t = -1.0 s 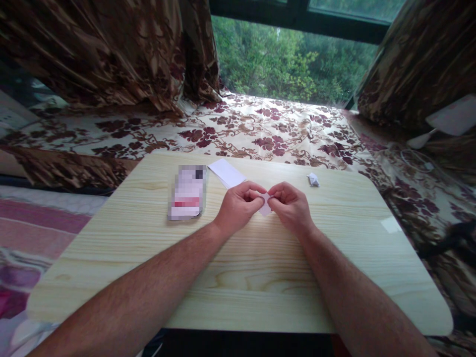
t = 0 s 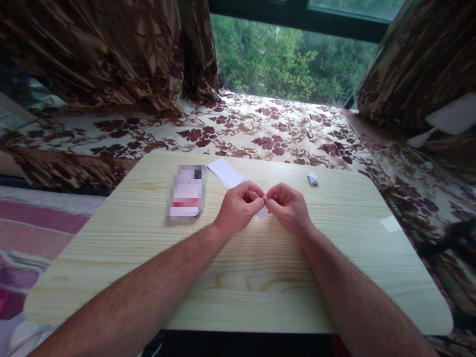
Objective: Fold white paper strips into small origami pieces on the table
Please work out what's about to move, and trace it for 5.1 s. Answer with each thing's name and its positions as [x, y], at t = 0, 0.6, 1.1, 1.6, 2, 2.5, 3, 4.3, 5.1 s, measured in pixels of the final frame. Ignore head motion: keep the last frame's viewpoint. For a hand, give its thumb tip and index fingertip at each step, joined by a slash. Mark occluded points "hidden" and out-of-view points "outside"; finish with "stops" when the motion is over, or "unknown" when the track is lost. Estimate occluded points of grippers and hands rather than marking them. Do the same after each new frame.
left hand: [266, 200]/[264, 198] [265, 200]/[262, 197] [264, 199]/[264, 194] [263, 199]/[263, 195] [266, 198]/[264, 195] [265, 195]/[260, 189] stops
right hand: [265, 201]/[268, 200] [263, 202]/[267, 199] [266, 201]/[268, 195] [269, 200]/[268, 199] [271, 201]/[269, 201] [267, 198]/[270, 191] [267, 197]/[271, 193] [268, 197]/[270, 196] [267, 199]/[268, 197]

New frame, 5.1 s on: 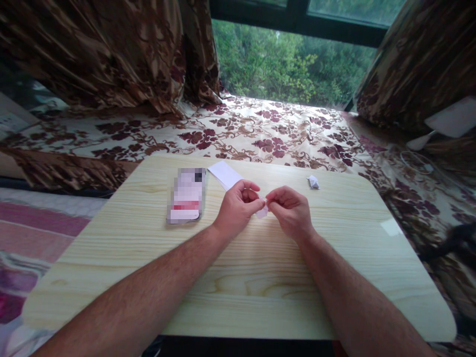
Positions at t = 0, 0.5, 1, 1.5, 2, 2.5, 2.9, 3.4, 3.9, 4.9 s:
left hand: [267, 203]/[259, 190] [265, 200]/[260, 190] [265, 201]/[259, 190] [266, 201]/[255, 189] [266, 199]/[258, 187] [267, 201]/[259, 190] [266, 203]/[260, 193] [265, 204]/[260, 194] [266, 204]/[261, 194] [266, 196]/[262, 200]

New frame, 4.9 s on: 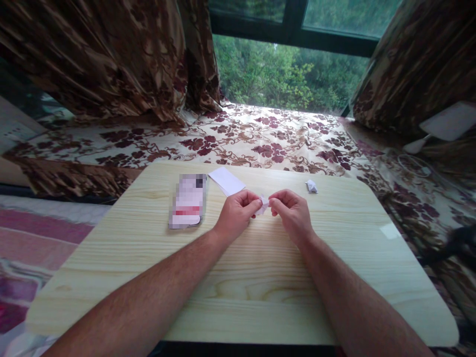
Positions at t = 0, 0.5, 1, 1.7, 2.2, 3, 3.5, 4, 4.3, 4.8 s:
left hand: [265, 201]/[262, 205] [266, 202]/[262, 205] [266, 203]/[260, 207] [267, 205]/[260, 208] [267, 206]/[260, 208] [269, 205]/[263, 202] [269, 206]/[264, 206] [269, 208]/[265, 205] stops
right hand: [271, 199]/[271, 201] [269, 203]/[269, 208] [267, 207]/[269, 211] [267, 207]/[270, 213] [268, 207]/[269, 214] [271, 201]/[271, 206] stops

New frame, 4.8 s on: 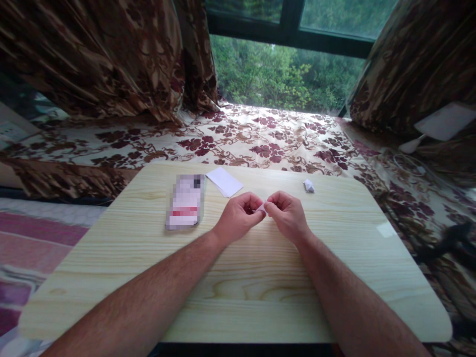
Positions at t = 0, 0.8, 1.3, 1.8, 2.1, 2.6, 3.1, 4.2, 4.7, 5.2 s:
small folded white origami piece: [263, 207] [261, 203] [259, 201] [257, 199] [275, 184] [323, 166] [324, 184] [320, 185] stops
left hand: [267, 211]/[262, 210] [266, 207]/[261, 204] [258, 199]/[255, 194] [251, 195]/[250, 182] [254, 202]/[257, 198] [262, 209]/[267, 209] stops
right hand: [266, 205]/[268, 208] [266, 201]/[268, 205] [265, 209]/[267, 189] [267, 208]/[264, 202] [282, 195]/[282, 189] [328, 174]/[330, 171] [329, 189]/[329, 187] [325, 189]/[326, 188] [324, 187]/[328, 185] [322, 186]/[326, 184]

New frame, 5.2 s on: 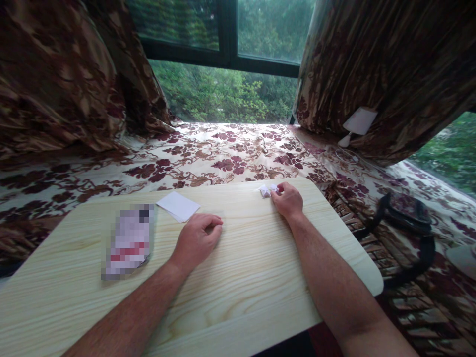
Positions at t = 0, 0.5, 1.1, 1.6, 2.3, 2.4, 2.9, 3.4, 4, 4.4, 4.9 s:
stack of white paper strips: [178, 205] [178, 205] [178, 205] [177, 206] [196, 208] [197, 207] [193, 207] [189, 209] [175, 209] stops
single white paper strip: hidden hidden hidden hidden hidden hidden [195, 204] [201, 198] [217, 202] [219, 213] [210, 234]
left hand: [220, 226]/[222, 226] [219, 226]/[222, 226] [212, 224]/[217, 222] [190, 220]/[190, 211] [201, 223]/[208, 217] [199, 224]/[208, 214] [197, 224]/[204, 219] [200, 224]/[206, 219] [199, 220]/[199, 212] [196, 210]/[184, 198] [201, 212]/[212, 225]
right hand: [274, 192]/[278, 189] [284, 191]/[282, 187] [241, 212]/[240, 207] [234, 208]/[233, 210] [229, 209]/[229, 208] [226, 209]/[225, 204] [210, 211]/[213, 202] [215, 202]/[220, 206] [225, 207]/[228, 207] [231, 210]/[239, 216] [222, 220]/[230, 225]

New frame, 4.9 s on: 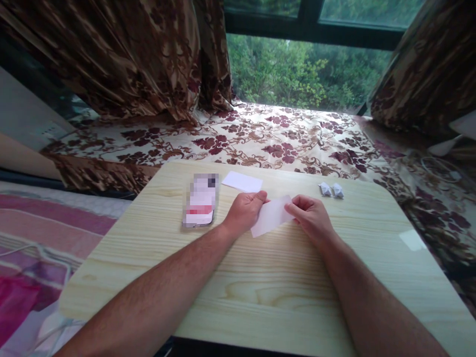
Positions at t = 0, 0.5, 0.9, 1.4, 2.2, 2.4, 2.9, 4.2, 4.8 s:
single white paper strip: [271, 215] [277, 210] [279, 212] [273, 226] [279, 219] [279, 220] [277, 216] [278, 222] [279, 221]
left hand: [269, 191]/[272, 207] [272, 197]/[267, 214] [274, 199]/[266, 217] [278, 205]/[272, 210] [270, 196]/[267, 205] [270, 196]/[268, 206] [268, 192]/[270, 205] [284, 211]/[277, 199] [284, 212]/[281, 200]
right hand: [286, 205]/[292, 213] [290, 198]/[292, 206] [292, 197]/[293, 205] [283, 205]/[287, 209] [284, 207]/[278, 202] [281, 210]/[276, 202] [278, 212]/[280, 193] [283, 205]/[281, 201] [285, 201]/[284, 204]

